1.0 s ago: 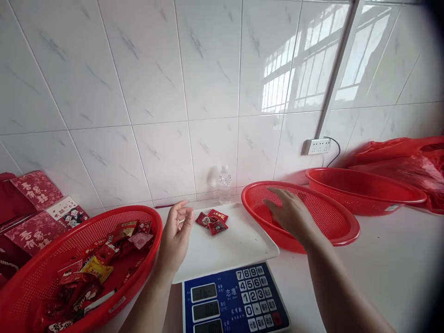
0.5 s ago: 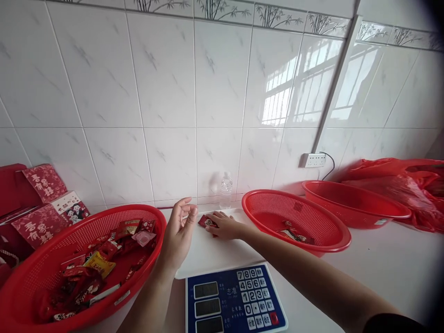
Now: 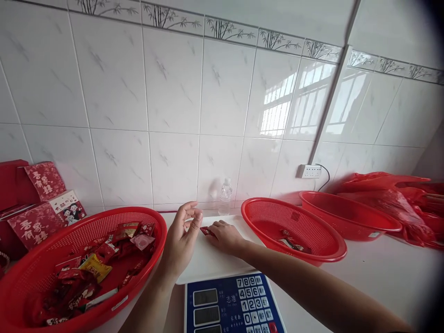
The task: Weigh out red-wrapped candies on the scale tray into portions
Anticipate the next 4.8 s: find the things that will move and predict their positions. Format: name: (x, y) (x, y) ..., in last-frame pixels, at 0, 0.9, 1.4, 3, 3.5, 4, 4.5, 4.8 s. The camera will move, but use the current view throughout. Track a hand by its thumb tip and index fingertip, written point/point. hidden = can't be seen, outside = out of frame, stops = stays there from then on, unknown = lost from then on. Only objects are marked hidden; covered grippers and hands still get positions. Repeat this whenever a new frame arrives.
left hand: (200, 213)/(198, 204) (226, 232)/(223, 219) (160, 232)/(157, 221) (116, 256)/(110, 248) unknown
right hand: (207, 234)/(208, 234) (265, 208)/(278, 184) (250, 242)/(238, 225) (240, 249)/(226, 230) (239, 251)/(226, 231) (247, 224)/(271, 190) (244, 236)/(260, 198) (244, 226)/(247, 195)

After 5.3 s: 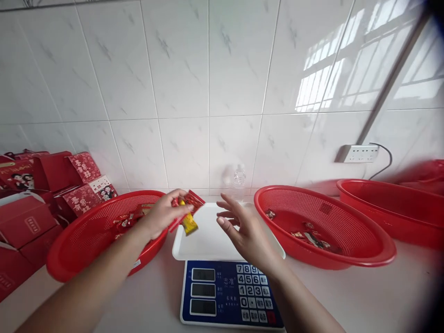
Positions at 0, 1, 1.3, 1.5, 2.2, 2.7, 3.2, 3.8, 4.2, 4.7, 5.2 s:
yellow-wrapped candy: (188, 220) (202, 221) (206, 222) (207, 223) (226, 230) (226, 230) (226, 230) (226, 230) (224, 238) stops
red candy with black and white lettering: (195, 200) (222, 219) stops
dark red candy packet: hidden hidden hidden hidden (208, 214) (224, 218) (245, 227) (243, 228) (242, 230) (236, 238) (236, 238)
flat red candy packet: (175, 222) (192, 224) (196, 225) (198, 229) (195, 224) (202, 228) (214, 231) (209, 225) (210, 235) stops
left hand: (197, 207)/(192, 200) (199, 205)/(197, 201) (202, 205)/(198, 202) (205, 206)/(201, 203) (200, 209)/(197, 202) (207, 209)/(203, 205) (208, 216)/(205, 203) (210, 231)/(212, 229) (221, 239)/(225, 230) (222, 240)/(227, 231) (211, 229)/(216, 216)
right hand: (219, 219)/(219, 195) (235, 204)/(248, 178) (211, 237)/(208, 209) (215, 226)/(207, 212) (232, 221)/(227, 215) (229, 217)/(230, 226) (246, 220)/(253, 233) (228, 235)/(225, 232) (244, 228)/(237, 230) (234, 223)/(229, 209) (229, 237)/(216, 221)

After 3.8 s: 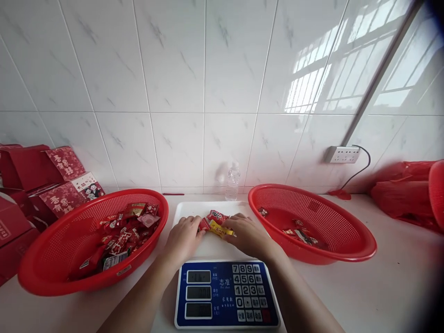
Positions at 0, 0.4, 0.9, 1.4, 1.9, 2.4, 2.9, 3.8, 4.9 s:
dark red candy packet: (239, 227) (238, 228) (233, 237) stops
flat red candy packet: (204, 225) (206, 235) stops
left hand: (206, 231)/(207, 228) (218, 239)/(221, 229) (218, 240)/(223, 230) (207, 228)/(211, 215) (160, 218)/(162, 211) (113, 264)/(121, 237) (135, 242)/(130, 231) (143, 213)/(136, 220) (195, 200)/(192, 189)
right hand: (224, 234)/(220, 231) (239, 227)/(233, 228) (230, 222)/(224, 208) (225, 236)/(212, 220) (227, 239)/(214, 223) (227, 232)/(217, 214) (227, 234)/(216, 215) (227, 233)/(217, 216) (268, 185)/(259, 178)

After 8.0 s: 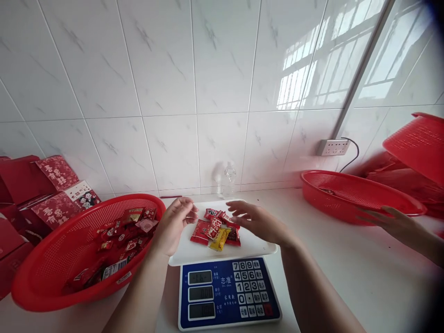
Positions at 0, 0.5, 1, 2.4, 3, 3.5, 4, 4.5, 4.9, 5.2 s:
yellow-wrapped candy: (220, 240) (220, 240) (222, 236) (287, 216) stops
dark red candy packet: (233, 237) (233, 237) (233, 237) (233, 237) (233, 237) (229, 235) (220, 224) (217, 224) (219, 222) (266, 191)
red candy with white pattern: (213, 228) (213, 228) (211, 229) (211, 225) (206, 228) (207, 227) (205, 220) (206, 216) (208, 217) hidden
left hand: (192, 203)/(193, 204) (215, 240)/(216, 220) (215, 238)/(218, 222) (210, 227)/(217, 216) (210, 230)/(211, 221) (206, 230)/(211, 223) (199, 212)/(203, 205) (213, 215)/(209, 205) (214, 214)/(212, 204) (207, 210)/(203, 201)
right hand: (232, 216)/(224, 206) (236, 229)/(222, 217) (222, 239)/(212, 224) (248, 206)/(243, 197) (278, 192)/(280, 185) (229, 230)/(226, 226) (217, 225)/(218, 221) (214, 220)/(219, 220) (217, 216)/(220, 216) (267, 191)/(267, 189)

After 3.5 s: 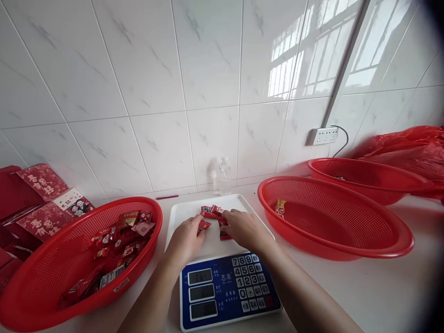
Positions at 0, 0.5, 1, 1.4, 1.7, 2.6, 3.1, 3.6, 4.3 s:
red candy with black and white lettering: (207, 212) (207, 212) (207, 212) (207, 212) (207, 212) (207, 212) (207, 212) (207, 212) (211, 222)
dark red candy packet: (225, 231) (215, 222) (210, 223) (213, 220) (259, 184) (304, 218) stops
red candy with white pattern: (203, 225) (200, 219) (200, 214) (202, 215) hidden hidden hidden hidden hidden
slim red and white candy: (218, 212) (218, 212) (218, 212) (218, 212) (218, 212) (212, 215) (264, 220) (338, 228) (338, 228)
left hand: (202, 228)/(207, 220) (193, 210)/(198, 203) (207, 213)/(203, 203) (208, 212)/(206, 202) (201, 208)/(197, 199) (210, 227)/(210, 211) (217, 231)/(214, 217) (219, 238)/(222, 227) (214, 218)/(215, 225)
right hand: (225, 226)/(222, 222) (213, 222)/(214, 218) (208, 218)/(213, 218) (211, 214)/(215, 214) (261, 184)/(261, 182) (217, 233)/(204, 221) (259, 205)/(247, 206) (220, 228)/(207, 217) (213, 217)/(208, 206)

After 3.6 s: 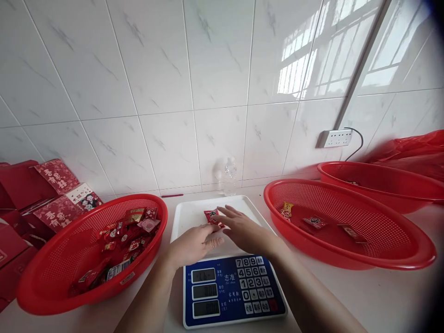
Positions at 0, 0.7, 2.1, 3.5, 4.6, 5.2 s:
green and white candy packet: hidden hidden hidden hidden (171, 218) (229, 204)
bunch of red patterned candies: hidden hidden hidden hidden (169, 235) (192, 219)
left hand: (225, 239)/(227, 228) (219, 218)/(220, 225) (133, 251)/(127, 242) (109, 286)/(130, 262) (168, 214)/(180, 202) (191, 206)/(194, 196)
right hand: (225, 229)/(212, 217) (218, 218)/(214, 206) (230, 237)/(219, 215) (234, 234)/(224, 212) (215, 232)/(207, 206) (228, 202)/(228, 194)

